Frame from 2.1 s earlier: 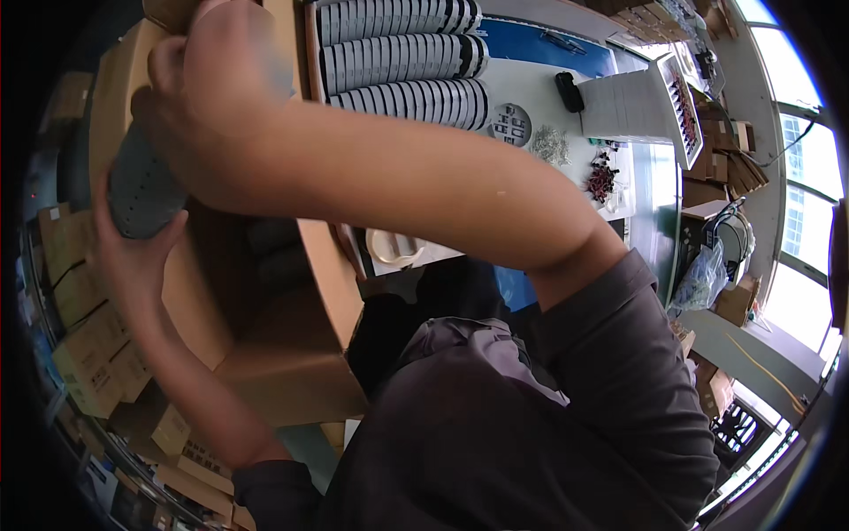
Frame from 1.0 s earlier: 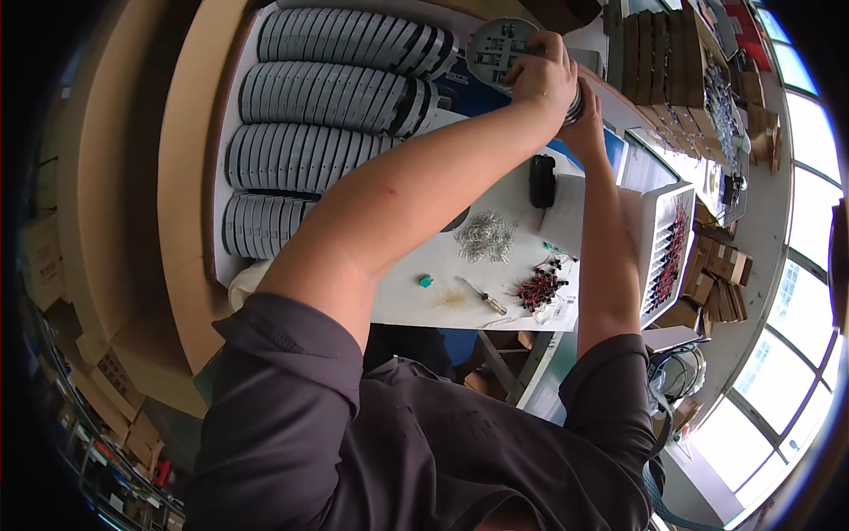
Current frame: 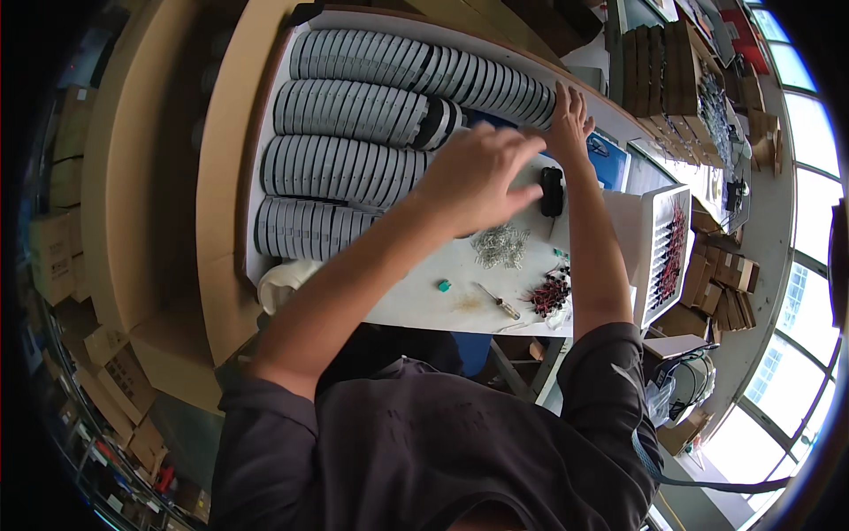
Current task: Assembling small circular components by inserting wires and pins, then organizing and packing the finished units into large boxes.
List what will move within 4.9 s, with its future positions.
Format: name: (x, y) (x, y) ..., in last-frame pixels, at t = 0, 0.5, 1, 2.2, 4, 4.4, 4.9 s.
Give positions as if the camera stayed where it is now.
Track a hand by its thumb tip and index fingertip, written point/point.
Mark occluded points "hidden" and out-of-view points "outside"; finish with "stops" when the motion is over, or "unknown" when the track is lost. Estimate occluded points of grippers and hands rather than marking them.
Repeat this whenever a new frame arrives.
stack of gray plastic discs: (497, 88) (509, 164) (509, 164) (509, 164) hidden hidden hidden
round gray plastic housing: hidden hidden hidden (587, 191) (470, 294) (477, 288) (483, 295)
flathead screwdriver: (500, 303) (500, 303) (500, 303) (500, 303) (519, 245) (536, 246) (536, 245)
left hand: (520, 188)/(529, 144) (355, 355)/(354, 354) (376, 260)/(395, 248) (378, 292)/(367, 272) (457, 306)/(480, 273) (459, 296)/(485, 269) (462, 297)/(494, 276)
right hand: (535, 122)/(554, 83) (397, 368)/(409, 370) (370, 344)/(389, 339) (582, 195)/(585, 191) (514, 246)/(517, 236) (524, 245)/(525, 239) (527, 241)/(530, 234)

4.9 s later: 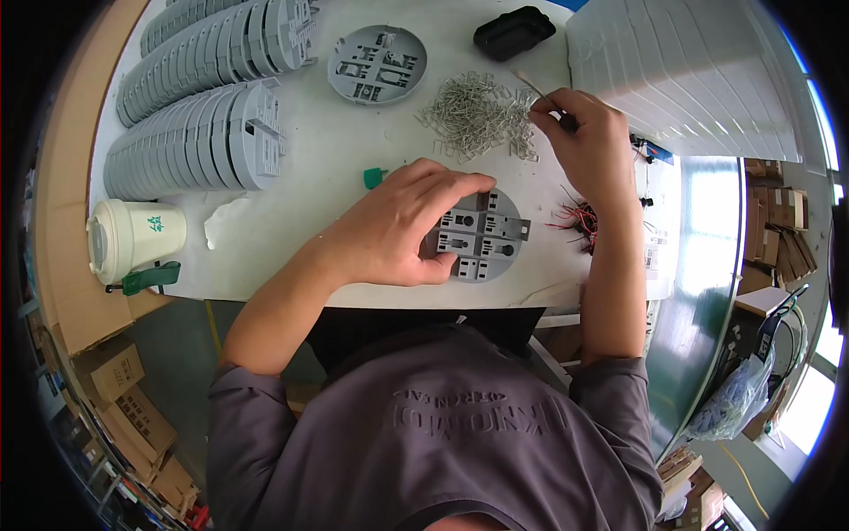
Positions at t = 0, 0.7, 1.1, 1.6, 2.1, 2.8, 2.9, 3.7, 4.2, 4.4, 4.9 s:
flathead screwdriver: (556, 110) (535, 103) (558, 130) (521, 156) (568, 173) (560, 186) (567, 183) (567, 204) (645, 188) (614, 148) (575, 205)
small green plug: (374, 177) (374, 177) (374, 177) (374, 177) (374, 177) (374, 177) (374, 177) (479, 193) (474, 192) (477, 190) (493, 198)
small metal clip: hidden hidden (515, 148) (490, 183) hidden hidden hidden hidden hidden hidden hidden
left hand: (437, 248)/(487, 187) (448, 245)/(489, 178) (457, 253)/(484, 165) (453, 258)/(478, 163) (455, 258)/(492, 178) (455, 267)/(499, 194) (455, 269)/(496, 197) (466, 206)/(483, 178) (479, 213)/(479, 188) (483, 210)/(483, 183) (527, 222)/(536, 176)
right hand: (540, 119)/(542, 107) (540, 121)/(545, 114) (528, 160)/(526, 154) (505, 186)/(507, 160) (525, 168)/(523, 165) (558, 196)/(544, 192) (555, 196)/(543, 187) (550, 207)/(538, 196) (612, 186)/(615, 180) (597, 166)/(602, 162) (548, 227)/(564, 212)

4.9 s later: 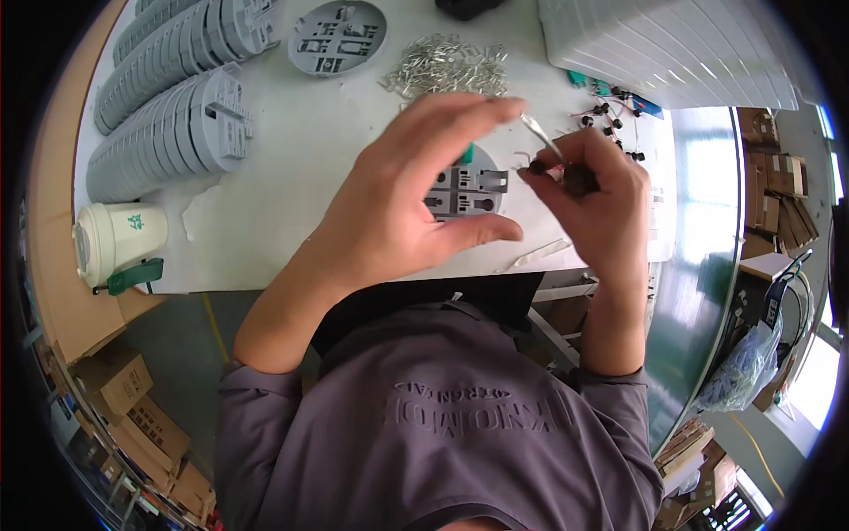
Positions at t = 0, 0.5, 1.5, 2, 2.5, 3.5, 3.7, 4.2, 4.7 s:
flathead screwdriver: (560, 158) (555, 195) (552, 252) (547, 260) (547, 250) (489, 206) (490, 212) (514, 209) (484, 213)
black component with red and black wires: (536, 167) (490, 213) (501, 262) (498, 256) (500, 246) (493, 200) stops
left hand: (506, 177)/(508, 123) (471, 225)/(473, 211) (484, 271)/(479, 265) (472, 264)/(475, 256) (468, 261)/(472, 255) (456, 237)/(442, 173) stops
right hand: (533, 186)/(550, 167) (483, 236)/(495, 213) (490, 269)/(493, 254) (491, 259)/(492, 245) (493, 260)/(497, 238) (523, 211)/(512, 201) (515, 217)/(508, 207) (516, 216)/(505, 196) (519, 211)/(509, 206)

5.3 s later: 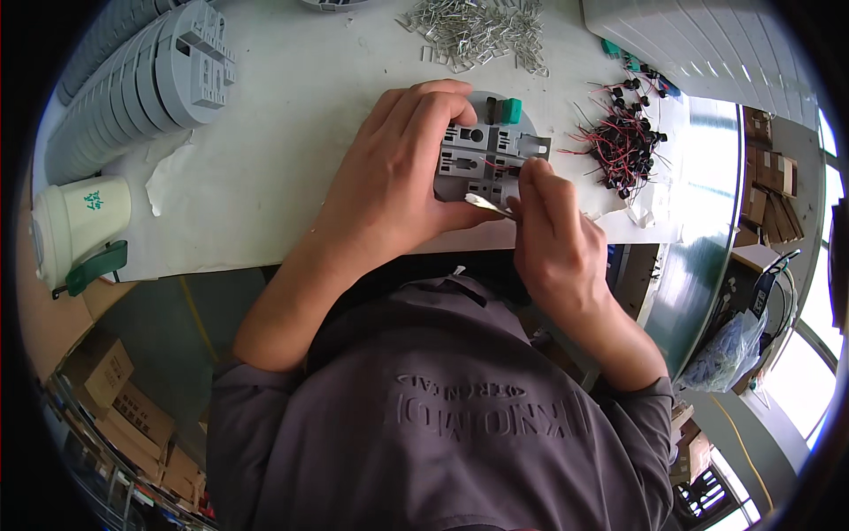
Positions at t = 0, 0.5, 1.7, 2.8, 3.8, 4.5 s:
round gray plastic housing: (486, 150) (483, 147) (491, 145) (490, 147) (538, 181) (491, 157)
flathead screwdriver: (509, 215) (526, 185) (540, 185) (530, 182) (647, 217) (511, 180)
left hand: (481, 200)/(473, 117) (472, 201)/(470, 117) (477, 184)/(475, 178) (481, 194)/(477, 143) (489, 210)/(546, 98) (461, 217)/(468, 87)
right hand: (527, 199)/(526, 179) (541, 175)/(532, 161) (548, 182)/(537, 165) (549, 179)/(537, 163) (606, 184)/(613, 145) (541, 191)/(552, 195)

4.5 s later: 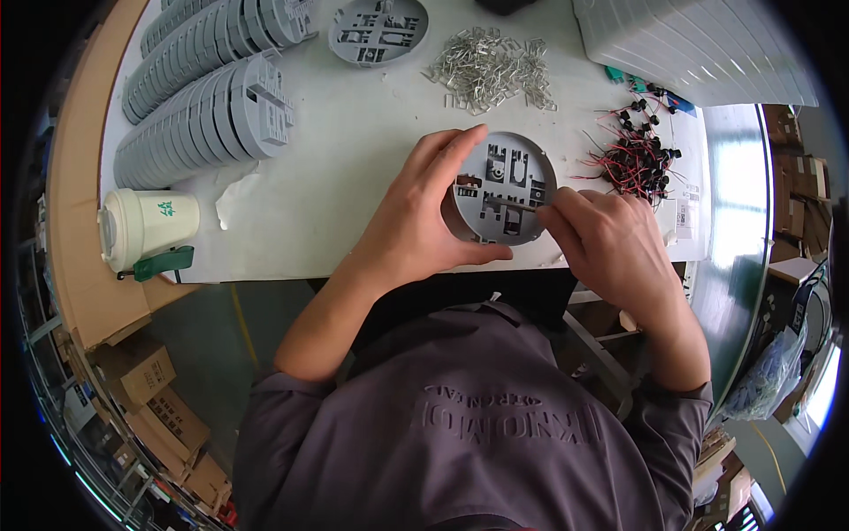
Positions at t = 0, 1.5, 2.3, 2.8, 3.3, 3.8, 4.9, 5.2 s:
round gray plastic housing: (504, 187) (487, 193) (487, 195) (495, 187) (761, 210) (736, 290) stops
flathead screwdriver: (533, 210) (518, 199) (517, 202) (463, 233) (720, 230) (556, 132) (625, 121) (549, 140)
round gray plastic housing: hidden hidden hidden hidden hidden (271, 108) (525, 203) (528, 198)
left hand: (491, 245)/(487, 129) (498, 250)/(496, 135) (500, 253)/(492, 136) (433, 236)/(443, 144) (428, 192)/(449, 173) (265, 150)/(261, 54) (499, 254)/(522, 152) (504, 241)/(522, 144)
right hand: (560, 218)/(570, 222) (546, 200)/(561, 202) (549, 204)/(561, 207) (487, 243)/(500, 214) (707, 211)/(716, 211) (547, 147)/(544, 139) (590, 145)/(586, 141) (552, 160)/(553, 159)

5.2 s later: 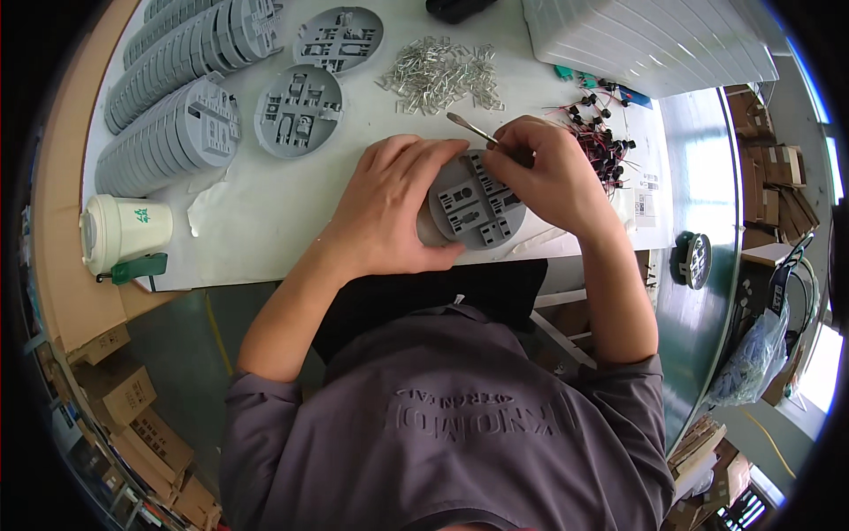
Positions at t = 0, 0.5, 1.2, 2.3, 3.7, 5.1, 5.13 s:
flathead screwdriver: (495, 142) (499, 134) (505, 193) (619, 100) (567, 161) (500, 215) (500, 216)
small green plug: (392, 187) (392, 187) (392, 187) (451, 156) (467, 136) stops
round gray plastic housing: (476, 199) (476, 197) (466, 200) (451, 195) (463, 150) (466, 181) (466, 181)
black component with red and black wires: hidden hidden hidden hidden (507, 180) (490, 189) (490, 189)
left hand: (455, 242)/(466, 147) (455, 236)/(466, 147) (385, 213)/(383, 159) (444, 177)/(456, 144) (487, 193)/(481, 194) (464, 198)/(462, 187) (465, 198)/(463, 187)
right hand: (498, 161)/(500, 161) (493, 155)/(500, 157) (496, 199)/(477, 167) (598, 114)/(604, 113) (503, 201)/(508, 167) (520, 199)/(506, 186) (521, 199)/(506, 186)

